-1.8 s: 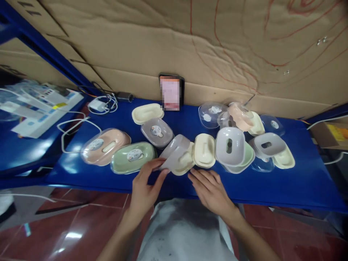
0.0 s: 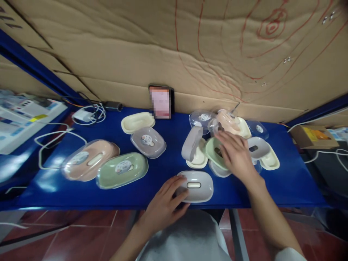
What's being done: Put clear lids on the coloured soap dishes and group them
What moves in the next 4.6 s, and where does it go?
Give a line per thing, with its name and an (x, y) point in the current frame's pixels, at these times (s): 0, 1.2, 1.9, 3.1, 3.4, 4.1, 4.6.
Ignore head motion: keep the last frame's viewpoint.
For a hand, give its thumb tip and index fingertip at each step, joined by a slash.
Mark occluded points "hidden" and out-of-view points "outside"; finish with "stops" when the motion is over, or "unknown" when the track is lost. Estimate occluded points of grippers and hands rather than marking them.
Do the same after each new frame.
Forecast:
grey slotted soap dish: (194, 186) (192, 184) (192, 184) (189, 188) (149, 189) (142, 175) (142, 175)
clear lid with sticker: (204, 118) (204, 126) (196, 182) (189, 186) (149, 187) (141, 174) (141, 174)
grey slotted soap dish: (192, 144) (177, 144) (177, 144) (177, 144) (177, 144) (197, 179) (189, 183)
left hand: (186, 200)/(189, 194) (185, 198)/(188, 190) (186, 201)/(180, 171) (180, 205)/(181, 184) (142, 204)/(138, 189) (156, 200)/(161, 190) (132, 130)/(134, 124)
right hand: (220, 147)/(212, 135) (201, 132)/(198, 121) (200, 200)/(196, 183) (192, 204)/(187, 189) (192, 189)/(184, 178) (211, 195)/(212, 179) (193, 210)/(188, 196)

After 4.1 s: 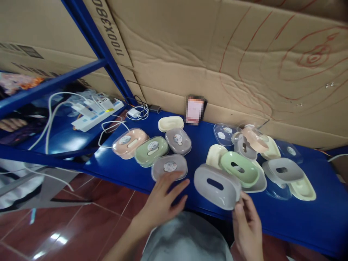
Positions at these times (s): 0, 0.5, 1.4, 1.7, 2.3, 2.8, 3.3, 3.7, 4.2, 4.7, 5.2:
grey slotted soap dish: (217, 186) (208, 189) (209, 191) (204, 190) (210, 191) (208, 189) (209, 187) (212, 187) (212, 188) (208, 197) (203, 188)
cream soap dish base: (171, 123) (173, 123) (204, 206) hidden hidden hidden hidden hidden hidden hidden hidden
clear lid with sticker: (226, 132) (226, 132) (226, 132) (226, 132) (226, 132) (226, 132) (236, 141) (213, 184) (213, 186) (209, 196) (204, 187)
grey slotted soap dish: (257, 183) (257, 183) (257, 183) (257, 183) (257, 183) (257, 183) (257, 183) (257, 183) (257, 183) (247, 177) (246, 186)
green slotted soap dish: (239, 168) (239, 168) (239, 168) (239, 168) (236, 164) (208, 151) stops
left hand: (181, 193)/(189, 183) (166, 129)/(168, 125) (190, 205)/(198, 198) (194, 202)/(203, 196) (209, 204)/(210, 199) (207, 202)/(208, 197) (201, 199)/(206, 195) (203, 199)/(201, 172) (202, 198)/(205, 177) (198, 208)/(200, 187) (195, 201)/(196, 186)
right hand: (233, 204)/(234, 189) (210, 216)/(207, 200) (219, 216)/(213, 203) (213, 213)/(205, 202) (239, 179)/(237, 171) (221, 154)/(219, 145) (229, 149)/(230, 134) (218, 204)/(217, 186) (217, 204)/(211, 189) (246, 198)/(244, 183) (249, 194)/(243, 181)

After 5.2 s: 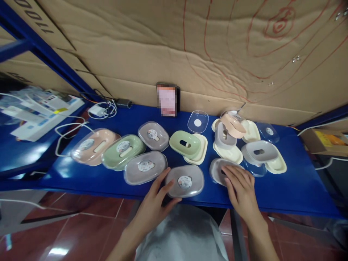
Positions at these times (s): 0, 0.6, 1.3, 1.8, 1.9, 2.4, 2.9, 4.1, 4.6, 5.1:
grey slotted soap dish: (184, 181) (175, 174) (174, 160) stops
clear lid with sticker: (184, 181) (175, 174) (174, 159) stops
grey slotted soap dish: (225, 172) (234, 174) (234, 174) (221, 179) (209, 184) (204, 190) (203, 189) (206, 186) (211, 189) (117, 131)
cream soap dish base: (198, 151) (200, 150) (211, 190) (205, 186) hidden hidden hidden hidden hidden hidden
clear lid with sticker: (198, 122) (198, 122) (198, 122) (198, 122) (198, 122) (198, 122) (198, 122) (206, 184) (212, 187) (116, 126)
green slotted soap dish: (185, 144) (185, 144) (185, 144) (185, 144) (185, 144) (185, 144) (200, 144) stops
left hand: (176, 195)/(175, 181) (165, 187)/(165, 174) (195, 204)/(204, 199) (205, 199)/(209, 189) (205, 199)/(208, 185) (196, 204)/(201, 197) (198, 202)/(200, 198) (198, 201)/(200, 180) (201, 199)/(206, 184) (123, 143)/(99, 127)
right hand: (227, 179)/(222, 168) (201, 169)/(193, 160) (231, 212)/(220, 209) (228, 200)/(221, 188) (218, 203)/(208, 194) (202, 161)/(196, 148) (200, 131)/(200, 126) (213, 203)/(209, 190) (218, 205)/(218, 196) (204, 163)/(198, 149)

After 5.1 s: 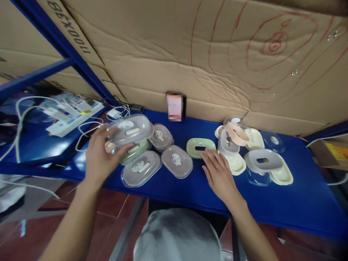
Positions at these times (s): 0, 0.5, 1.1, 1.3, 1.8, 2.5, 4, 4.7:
grey slotted soap dish: (129, 131) (140, 122) stops
clear lid with sticker: (128, 128) (140, 120) stops
green slotted soap dish: (200, 148) (208, 163) (211, 179) (213, 185) (223, 180) (217, 181) (214, 180) (214, 181)
cream soap dish base: (235, 163) (235, 163) (232, 164) (232, 174) hidden hidden hidden hidden
clear lid with sticker: hidden hidden hidden hidden hidden hidden (229, 158) (214, 178)
left hand: (133, 143)/(115, 127) (136, 126)/(132, 113) (211, 205)/(221, 195) (212, 205)/(221, 201) (221, 195)/(228, 186) (209, 195)/(216, 189) (203, 191)/(210, 190) (205, 192)/(210, 177)
right hand: (205, 167)/(199, 152) (212, 172)/(208, 166) (232, 182)/(230, 171) (236, 195)/(232, 189) (233, 199)/(229, 188) (228, 198)/(223, 185) (237, 175)/(241, 162) (226, 199)/(217, 188)

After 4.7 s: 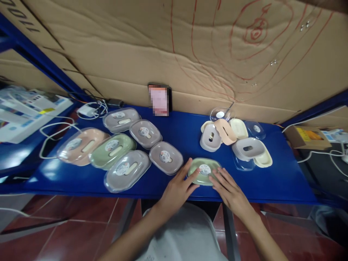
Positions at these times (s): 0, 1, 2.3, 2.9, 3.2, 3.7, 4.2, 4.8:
green slotted soap dish: (204, 172) (206, 173) (99, 130) stops
clear lid with sticker: (204, 170) (206, 171) (96, 127) stops
grey slotted soap dish: (211, 138) (211, 138) (210, 137) (202, 175) (198, 179) (205, 156) (205, 163) (202, 175)
cream soap dish base: (205, 127) (205, 127) (205, 127) (205, 127) (205, 132) (209, 157) hidden hidden
peach slotted soap dish: (226, 132) (226, 132) (226, 132) (226, 132) (222, 133) (219, 138) stops
left hand: (196, 184)/(200, 169) (198, 185)/(201, 166) (113, 148)/(56, 129) (203, 192)/(210, 183) (195, 194)/(205, 189) (204, 168)/(212, 163) (199, 177)/(208, 170) (189, 188)/(201, 182)
right hand: (217, 188)/(208, 179) (212, 188)/(208, 175) (207, 159)/(207, 144) (223, 160)/(214, 151) (214, 150)/(208, 141) (231, 161)/(222, 146) (217, 174)/(208, 166) (230, 121)/(228, 122)

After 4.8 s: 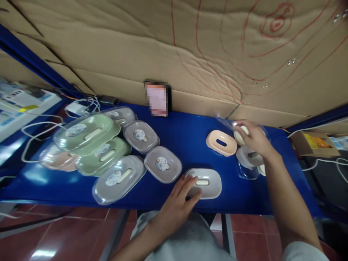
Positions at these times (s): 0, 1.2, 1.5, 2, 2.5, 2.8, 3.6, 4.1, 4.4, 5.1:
grey slotted soap dish: (202, 183) (208, 187) (209, 188) (211, 189) (212, 183) (212, 188) (108, 151) stops
clear lid with sticker: (231, 125) (208, 185) (209, 186) (211, 187) (213, 181) (213, 187) (106, 148) stops
peach slotted soap dish: (221, 143) (221, 143) (221, 143) (221, 143) (221, 143) (221, 143) (214, 149) (200, 151) (201, 154) (210, 175)
cream soap dish base: (241, 135) (241, 135) (241, 135) (241, 135) (241, 135) (241, 135) (241, 135) (241, 135) (241, 135) (243, 146)
grey slotted soap dish: (250, 156) (250, 156) (250, 156) (250, 156) (250, 156) (250, 156) (250, 156) (226, 158) (227, 153) (227, 153)
left hand: (188, 198)/(201, 192) (195, 199)/(200, 175) (197, 200)/(202, 177) (199, 200)/(205, 178) (203, 197)/(206, 173) (202, 200)/(207, 179) (118, 170)/(72, 152) (201, 180)/(213, 172) (204, 184)/(218, 175) (213, 197)/(221, 189)
right hand: (236, 126)/(232, 126) (207, 204)/(204, 182) (206, 206)/(208, 186) (211, 204)/(209, 192) (213, 199)/(209, 184) (213, 207)/(215, 186) (224, 167)/(223, 153) (239, 177)/(233, 167) (240, 168)/(244, 156) (244, 167)/(242, 160)

